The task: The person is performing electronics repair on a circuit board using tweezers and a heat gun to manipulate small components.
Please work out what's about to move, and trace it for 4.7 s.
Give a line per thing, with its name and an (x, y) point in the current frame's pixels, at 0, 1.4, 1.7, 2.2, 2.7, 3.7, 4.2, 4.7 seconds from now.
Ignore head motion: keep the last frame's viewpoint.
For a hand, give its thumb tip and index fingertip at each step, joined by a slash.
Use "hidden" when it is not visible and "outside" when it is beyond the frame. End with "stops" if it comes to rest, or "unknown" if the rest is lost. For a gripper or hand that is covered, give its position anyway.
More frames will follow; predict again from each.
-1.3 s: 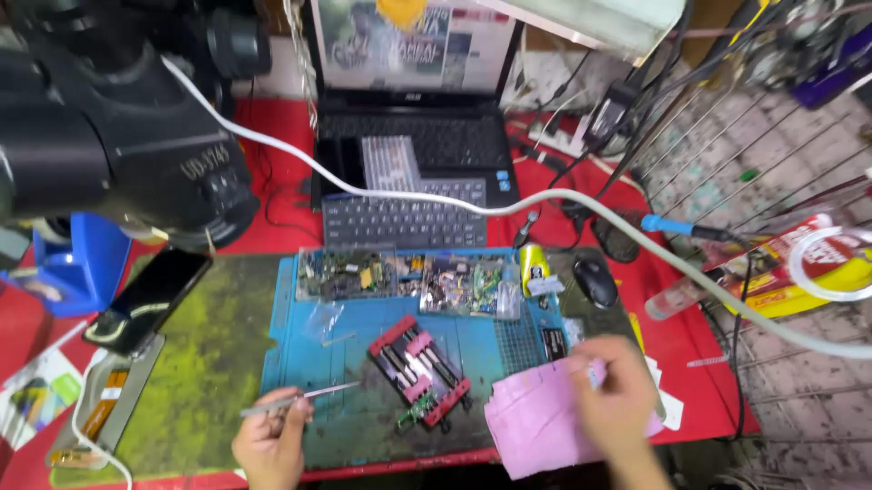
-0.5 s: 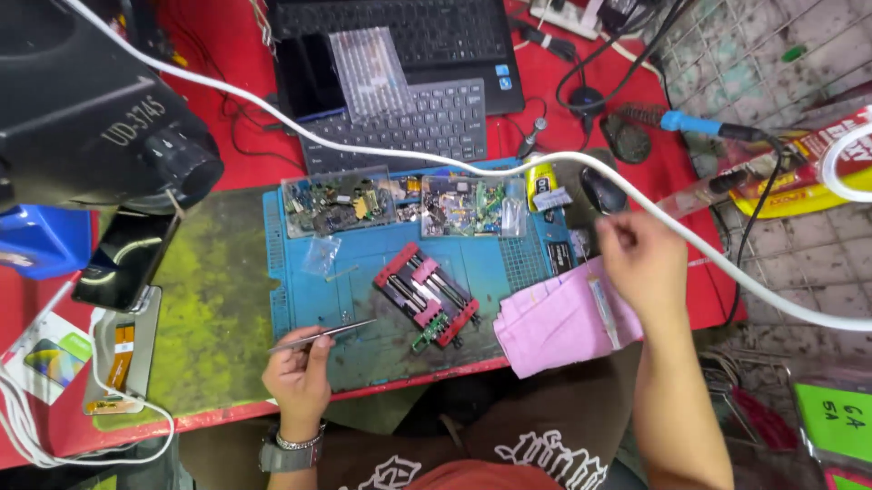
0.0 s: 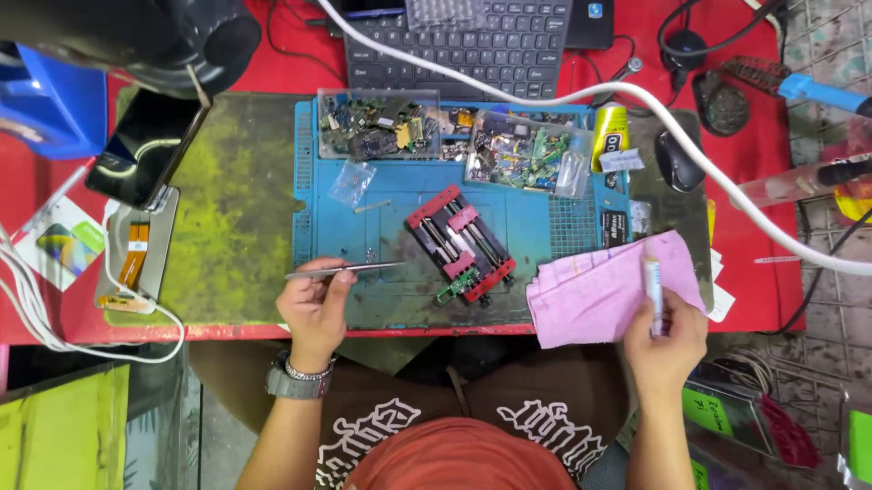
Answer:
flux syringe: (654, 291) (495, 346) (495, 344) (502, 334) (505, 334) stops
right hand: (649, 301)/(662, 291) (502, 362)/(527, 383) (504, 361)/(528, 382) (509, 349)/(534, 372) (511, 347)/(535, 370) (518, 350)/(541, 370) stops

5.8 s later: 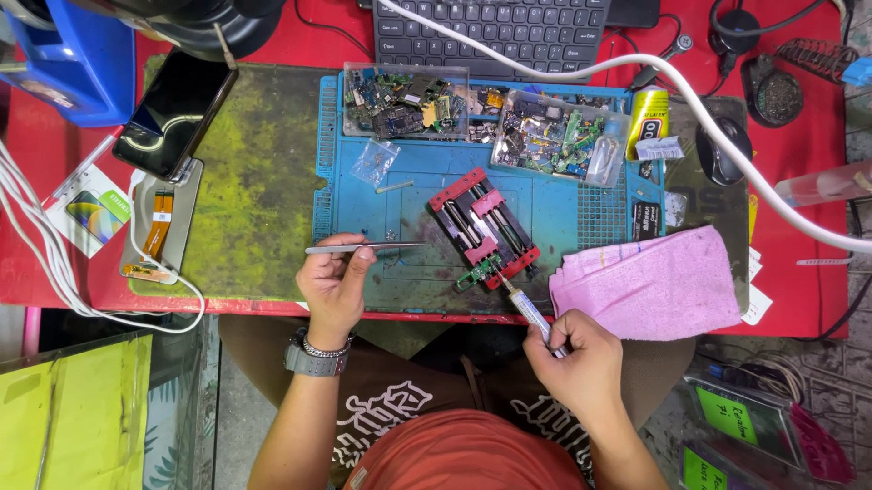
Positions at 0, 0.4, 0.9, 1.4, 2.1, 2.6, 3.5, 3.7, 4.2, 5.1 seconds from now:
flux syringe: (531, 314) (533, 314) (533, 314) (534, 313) (532, 316) (536, 314) (563, 267) (560, 264) (555, 258) (565, 256)
right hand: (536, 331)/(562, 355) (539, 330)/(563, 352) (538, 328)/(562, 353) (538, 329)/(561, 353) (537, 332)/(559, 355) (538, 329)/(561, 354) (580, 274)/(576, 263) (578, 271)/(574, 260) (575, 262)/(570, 251) (583, 263)/(579, 251)

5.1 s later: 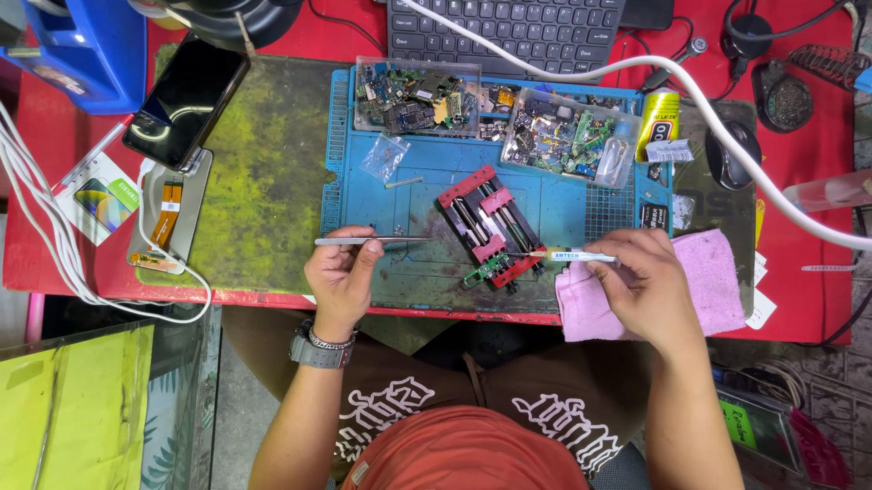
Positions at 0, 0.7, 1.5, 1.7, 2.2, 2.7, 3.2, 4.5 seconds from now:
flux syringe: (572, 256) (563, 259) (568, 257) (565, 258) (576, 268) (590, 284) (590, 292) (702, 288)
right hand: (590, 264)/(586, 251) (581, 267)/(577, 254) (587, 266)/(583, 253) (582, 265)/(578, 254) (591, 279)/(588, 264) (596, 292)/(596, 281) (595, 299)/(595, 287) (697, 298)/(716, 293)

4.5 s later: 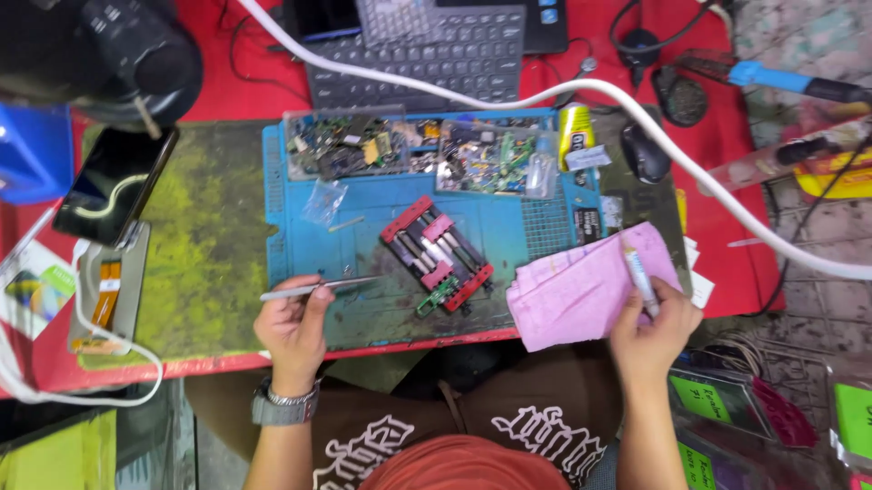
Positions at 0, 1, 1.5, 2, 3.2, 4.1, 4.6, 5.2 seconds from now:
metal tweezers: (322, 286) (321, 277) (324, 277) (324, 287) (383, 335) stops
black heat gun: hidden hidden hidden (852, 93) (586, 370) (577, 364) stops
left hand: (323, 289)/(317, 277) (324, 278)/(318, 269) (328, 279)/(323, 268) (326, 292)/(320, 282) (384, 342)/(381, 333) stops

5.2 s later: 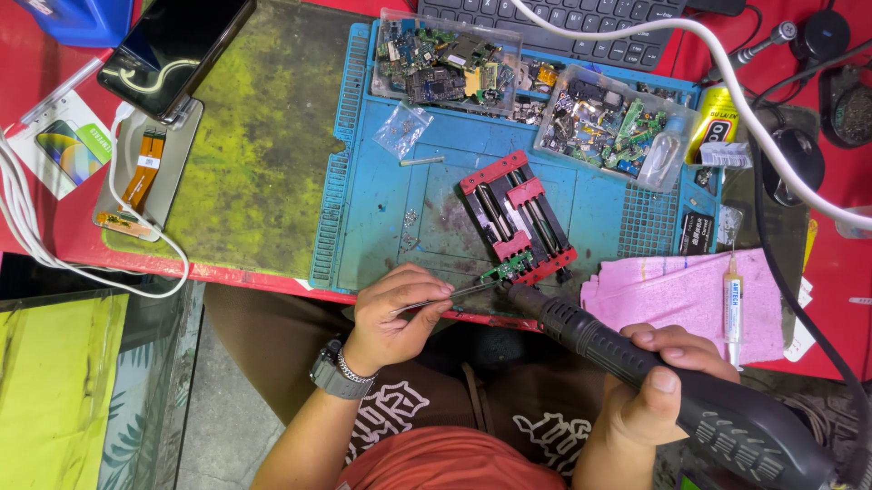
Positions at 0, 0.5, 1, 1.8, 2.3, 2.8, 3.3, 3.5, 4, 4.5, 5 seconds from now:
metal tweezers: (447, 297) (447, 297) (447, 296) (448, 296) (448, 298) (449, 297) (449, 296) (450, 296) (448, 296) (357, 246) (365, 245)
black heat gun: (668, 384) (668, 384) (667, 385) (667, 385) (668, 385) (670, 384) (670, 383) (672, 383) (673, 385) (700, 397) (695, 394)
left hand: (447, 302)/(447, 294) (447, 303)/(447, 293) (448, 303)/(446, 293) (448, 303)/(448, 293) (450, 305)/(449, 295) (451, 305)/(448, 295) (452, 305)/(449, 295) (451, 304)/(449, 295) (450, 303)/(448, 294) (360, 250)/(356, 244) (371, 252)/(368, 244)
right hand: (661, 371)/(678, 359) (662, 372)/(680, 361) (663, 373)/(679, 362) (663, 374)/(679, 362) (662, 373)/(678, 360) (668, 372)/(681, 361) (665, 371)/(680, 359) (667, 371)/(683, 360) (669, 374)/(685, 362) (705, 387)/(712, 370) (696, 383)/(707, 367)

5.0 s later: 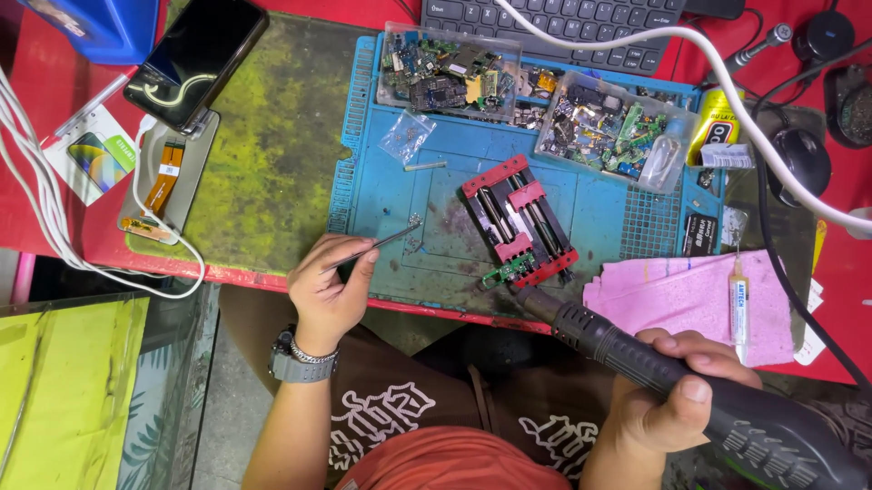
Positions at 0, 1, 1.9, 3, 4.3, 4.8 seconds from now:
metal tweezers: (368, 246) (365, 252) (455, 281) stops
black heat gun: (691, 392) (692, 389) (688, 369) stops
left hand: (374, 253)/(371, 245) (370, 256)/(365, 250) (461, 287)/(458, 277) stops
right hand: (691, 380)/(704, 365) (693, 374)/(709, 363) (680, 356)/(698, 342) (681, 348)/(694, 337) (683, 342)/(696, 329) (677, 347)/(691, 336)

